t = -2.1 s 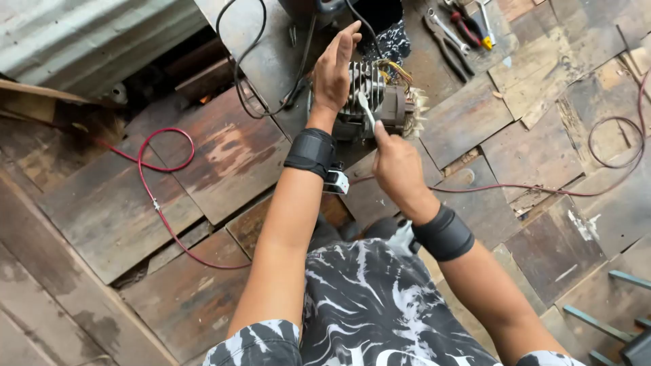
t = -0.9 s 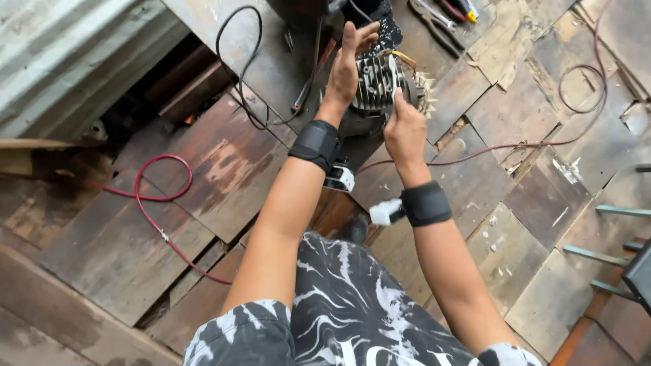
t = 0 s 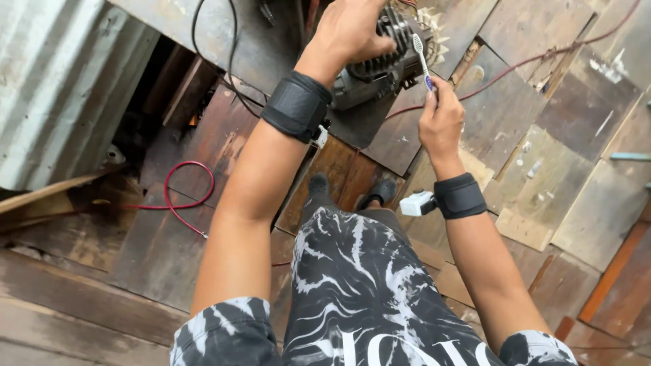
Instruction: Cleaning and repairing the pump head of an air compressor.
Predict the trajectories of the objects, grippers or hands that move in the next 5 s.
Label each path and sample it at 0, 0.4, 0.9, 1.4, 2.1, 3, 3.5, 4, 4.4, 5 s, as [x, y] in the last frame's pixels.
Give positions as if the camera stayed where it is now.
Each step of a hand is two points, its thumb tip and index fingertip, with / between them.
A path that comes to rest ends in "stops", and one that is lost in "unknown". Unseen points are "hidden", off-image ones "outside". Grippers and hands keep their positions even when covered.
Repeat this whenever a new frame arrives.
white and purple toothbrush: [424, 66] [399, 69] [387, 48] [399, 68] [446, 68] [471, 39] outside outside outside outside
left hand: [392, 45]/outside [399, 44]/outside [379, 31]/outside [385, 24]/outside outside/[356, 8] [336, 4]/[317, 10] [325, 49]/[303, 50] [321, 35]/[301, 35] [304, 42]/[284, 54] [299, 48]/[281, 60]
right hand: [431, 94]/[431, 80] [405, 96]/[404, 83] [394, 74]/[391, 58] [414, 77]/[414, 73] [457, 80]/[456, 76] [485, 49]/[484, 40] outside outside outside outside

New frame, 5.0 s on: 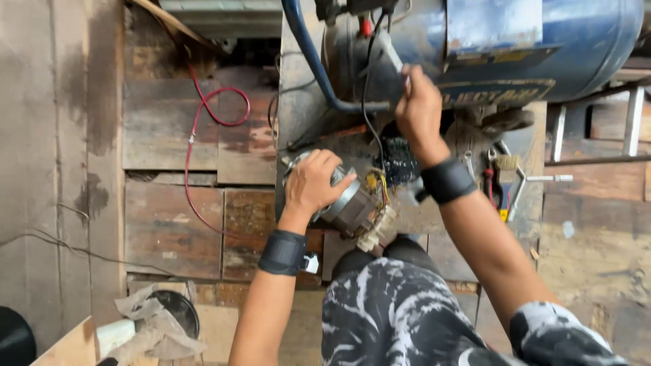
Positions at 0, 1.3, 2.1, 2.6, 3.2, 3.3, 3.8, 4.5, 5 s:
white and purple toothbrush: [397, 61] [353, 110] [394, 111] [411, 109] [373, 161] [370, 158] [381, 155] [372, 154] [332, 150]
left hand: [353, 179]/[338, 168] [349, 179]/[333, 173] [337, 157]/[330, 155] [294, 139]/[295, 137] [295, 137]/[295, 140] [297, 137]/[296, 140] [297, 140]/[297, 142] [297, 142]/[296, 144] [279, 152]/[288, 141]
right hand: [407, 82]/[404, 71] [373, 124]/[367, 115] [411, 122]/[409, 117] [424, 121]/[424, 118] [394, 157]/[389, 154] [391, 154]/[386, 153] [397, 152]/[390, 150] [385, 151]/[384, 146] [351, 143]/[350, 141]

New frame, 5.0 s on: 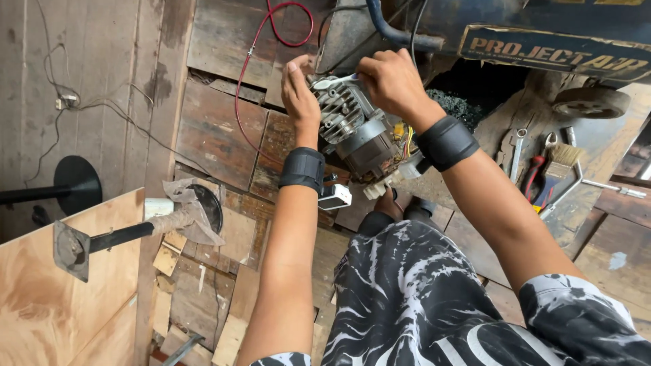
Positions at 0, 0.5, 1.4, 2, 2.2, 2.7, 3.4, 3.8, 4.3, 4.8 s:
white and purple toothbrush: [344, 79] [335, 70] [355, 85] [373, 95] [380, 101] [374, 111] [376, 108] [371, 116] [382, 110] [376, 126]
left hand: [291, 69]/[304, 61] [286, 69]/[303, 55] [294, 70]/[306, 58] [298, 67]/[308, 57] [299, 63]/[308, 57] [307, 60]/[310, 57] [305, 61]/[309, 58] [305, 59]/[309, 56] [300, 61]/[306, 60] [297, 58]/[303, 59]
right hand: [365, 76]/[365, 75] [348, 63]/[348, 60] [376, 76]/[377, 76] [391, 93]/[392, 90] [392, 101]/[393, 99] [389, 108]/[390, 105] [397, 101]/[398, 98] [387, 114]/[387, 112] [393, 111]/[396, 112] [388, 123]/[392, 121]

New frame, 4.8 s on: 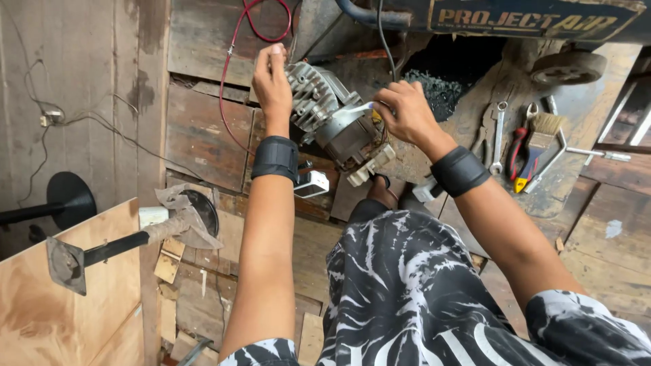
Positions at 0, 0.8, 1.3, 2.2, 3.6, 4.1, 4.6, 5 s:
white and purple toothbrush: [363, 108] [358, 109] [343, 112] [357, 111] [312, 107] [314, 101] stops
left hand: [275, 43]/[282, 44] [277, 48]/[285, 46] [279, 46]/[285, 48] [272, 119]/[241, 83] [263, 71]/[259, 47] [268, 51]/[278, 34] [274, 62]/[286, 53] [272, 69]/[286, 51]
right hand: [375, 104]/[379, 102] [369, 104]/[371, 101] [360, 107]/[360, 103] [369, 111]/[373, 109] [324, 112]/[322, 107] [325, 112]/[327, 109] [321, 116]/[323, 114] [333, 103]/[332, 100]

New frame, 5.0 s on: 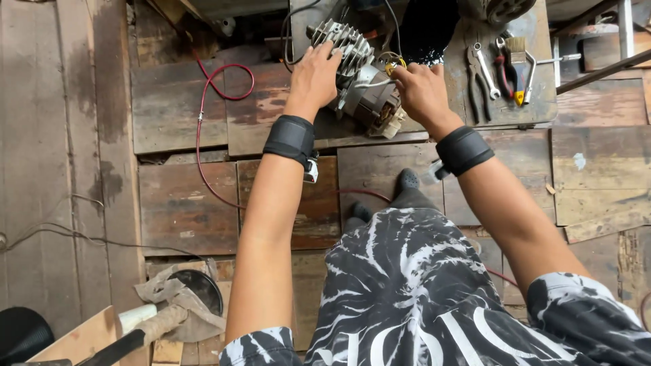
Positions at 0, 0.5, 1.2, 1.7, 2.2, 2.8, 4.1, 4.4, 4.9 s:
white and purple toothbrush: [380, 84] [393, 41] [394, 36] [396, 34] [381, 48] [396, 65] [427, 95] [434, 89] [447, 108]
left hand: [327, 70]/[339, 50] [334, 78]/[343, 53] [345, 84]/[347, 56] [341, 89]/[342, 58] [336, 90]/[339, 60] [343, 65]/[368, 34] [391, 52]/[415, 45] [393, 55]/[419, 44] [408, 56]/[442, 45]
right hand: [396, 79]/[395, 77] [407, 23]/[403, 30] [403, 16]/[402, 23] [405, 20]/[407, 19] [390, 39]/[389, 42] [409, 64]/[413, 61] [439, 102]/[442, 102] [446, 104]/[449, 109] [454, 122]/[462, 130]

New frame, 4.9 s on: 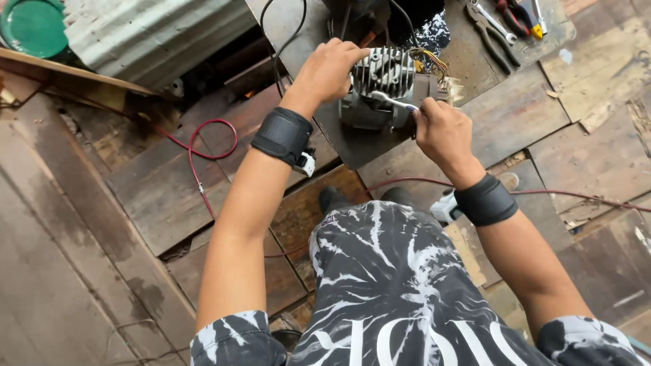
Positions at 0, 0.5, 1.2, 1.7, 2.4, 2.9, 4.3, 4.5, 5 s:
white and purple toothbrush: [400, 104] [360, 107] [368, 56] [372, 47] [379, 33] [363, 36] [360, 35] [372, 16] [385, 24]
left hand: [340, 75]/[364, 49] [332, 80]/[356, 56] [337, 78]/[341, 59] [336, 78]/[337, 58] [335, 79]/[339, 61] [337, 78]/[340, 66] [329, 83]/[333, 70] [327, 85]/[330, 72] [319, 88]/[321, 75]
right hand: [413, 112]/[424, 115] [369, 116]/[379, 122] [377, 57]/[389, 63] [392, 29]/[403, 35] [395, 25]/[400, 32] [373, 10]/[384, 16] [373, 7]/[385, 21] outside outside

